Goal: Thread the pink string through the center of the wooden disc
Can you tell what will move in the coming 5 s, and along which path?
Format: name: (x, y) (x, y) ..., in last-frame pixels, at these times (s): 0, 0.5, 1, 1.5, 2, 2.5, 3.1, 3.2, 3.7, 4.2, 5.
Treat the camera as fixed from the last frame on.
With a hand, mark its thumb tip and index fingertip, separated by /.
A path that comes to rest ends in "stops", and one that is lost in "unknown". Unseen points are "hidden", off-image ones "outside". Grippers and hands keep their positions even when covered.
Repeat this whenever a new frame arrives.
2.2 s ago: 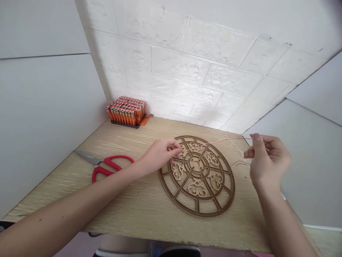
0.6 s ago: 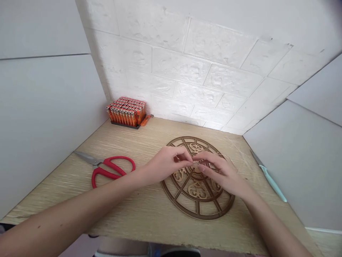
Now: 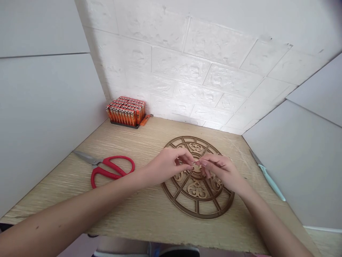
thin pink string: (198, 163) (196, 161) (197, 161) (197, 160) (196, 161) (196, 160) (204, 153) (204, 153) (205, 154) (225, 158) (222, 157)
left hand: (193, 167)/(194, 164) (190, 160)/(191, 160) (192, 162)/(192, 162) (189, 161)/(192, 162) (192, 162)/(190, 163) (193, 162)/(188, 164) (190, 160)/(188, 162) (189, 159)/(189, 160) (192, 164)/(189, 164) (184, 156)/(187, 155) (183, 160)/(184, 163)
right hand: (202, 161)/(201, 171) (200, 164)/(192, 164) (200, 162)/(196, 167) (200, 162)/(192, 161) (200, 164)/(192, 163) (201, 165)/(192, 162) (199, 167)/(188, 159) (199, 166)/(188, 157) (196, 167)/(191, 169) (198, 164)/(194, 166) (197, 169)/(196, 173)

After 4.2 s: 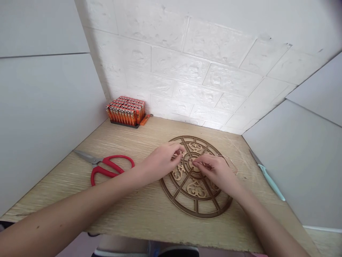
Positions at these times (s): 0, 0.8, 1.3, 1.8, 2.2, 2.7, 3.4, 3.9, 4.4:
round carved wooden disc: (196, 170) (196, 170) (196, 170) (195, 172) (195, 174) (196, 172) (197, 163) stops
left hand: (183, 155)/(186, 155) (182, 160)/(184, 162) (173, 151)/(167, 147) unknown
right hand: (197, 164)/(193, 165) (196, 169)/(195, 172) (193, 173)/(191, 176) (192, 174)/(194, 180) (192, 177)/(194, 181) (191, 172)/(193, 176) (198, 165)/(195, 167) (198, 168)/(191, 168) (198, 170)/(189, 164)

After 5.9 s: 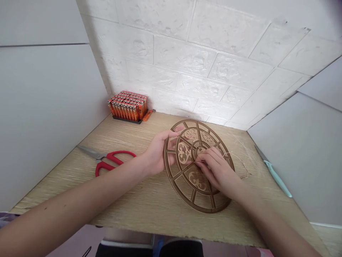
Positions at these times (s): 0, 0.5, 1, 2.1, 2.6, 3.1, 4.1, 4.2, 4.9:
left hand: (180, 136)/(187, 127) (180, 136)/(188, 128) (181, 144)/(187, 142) (177, 140)/(184, 128) (175, 143)/(181, 129) (175, 143)/(182, 130) (175, 142)/(184, 129) (176, 142)/(183, 129) (177, 146)/(185, 142)
right hand: (200, 163)/(198, 166) (200, 162)/(198, 165) (202, 162)/(200, 165) (206, 160)/(200, 157) (200, 158)/(195, 161) (201, 158)/(196, 161) (202, 162)/(195, 163) stops

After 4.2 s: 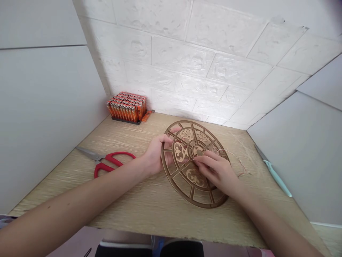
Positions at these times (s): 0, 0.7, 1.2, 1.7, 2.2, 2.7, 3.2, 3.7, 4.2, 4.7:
thin pink string: (229, 151) (230, 151) (231, 152) (230, 151) (229, 151) (232, 152) (235, 152) (239, 154) stops
left hand: (174, 143)/(182, 129) (176, 146)/(184, 142) (179, 150)/(185, 151) (180, 153)/(186, 153) (179, 152)/(184, 152) (179, 151)/(183, 151) (179, 151)/(187, 147) (180, 150)/(187, 145) (180, 150)/(186, 149) (179, 151)/(186, 150)
right hand: (200, 163)/(194, 164) (198, 163)/(195, 164) (199, 161)/(197, 162) (204, 158)/(202, 158) (200, 162)/(198, 165) (198, 161)/(198, 162) stops

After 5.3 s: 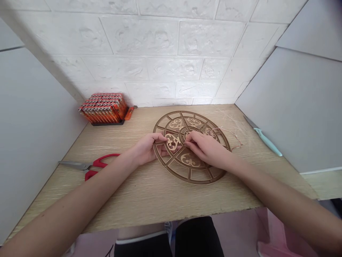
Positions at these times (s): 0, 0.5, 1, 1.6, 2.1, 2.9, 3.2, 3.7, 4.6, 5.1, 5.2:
thin pink string: (222, 129) (222, 129) (222, 129) (217, 141) (208, 143) (222, 133) (223, 133) (223, 134) (224, 132) stops
left hand: (167, 142)/(174, 138) (167, 142)/(176, 137) (168, 142)/(175, 138) (168, 141)/(173, 139) (167, 141)/(172, 140) (169, 140)/(171, 139) (171, 136)/(166, 130) (168, 136)/(162, 130) (165, 136)/(163, 131) (161, 135)/(161, 130) (160, 135)/(161, 130)
right hand: (187, 144)/(189, 145) (187, 146)/(189, 147) (187, 143)/(188, 147) (201, 130)/(198, 132) (208, 147)/(205, 143) (194, 141)/(194, 143) (194, 139)/(196, 144) (200, 146)/(198, 148) (204, 150)/(200, 149) (200, 150)/(197, 151) (200, 150)/(197, 151)

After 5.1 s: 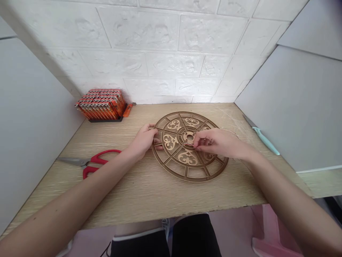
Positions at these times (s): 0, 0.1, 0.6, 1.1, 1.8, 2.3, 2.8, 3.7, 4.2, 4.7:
right hand: (199, 148)/(196, 149) (198, 148)/(196, 149) (197, 145)/(197, 149) (197, 145)/(198, 149) (198, 144)/(199, 149) (198, 146)/(199, 150) (197, 148)/(200, 152) (197, 147)/(199, 151) (198, 147)/(199, 151) (193, 147)/(183, 142)

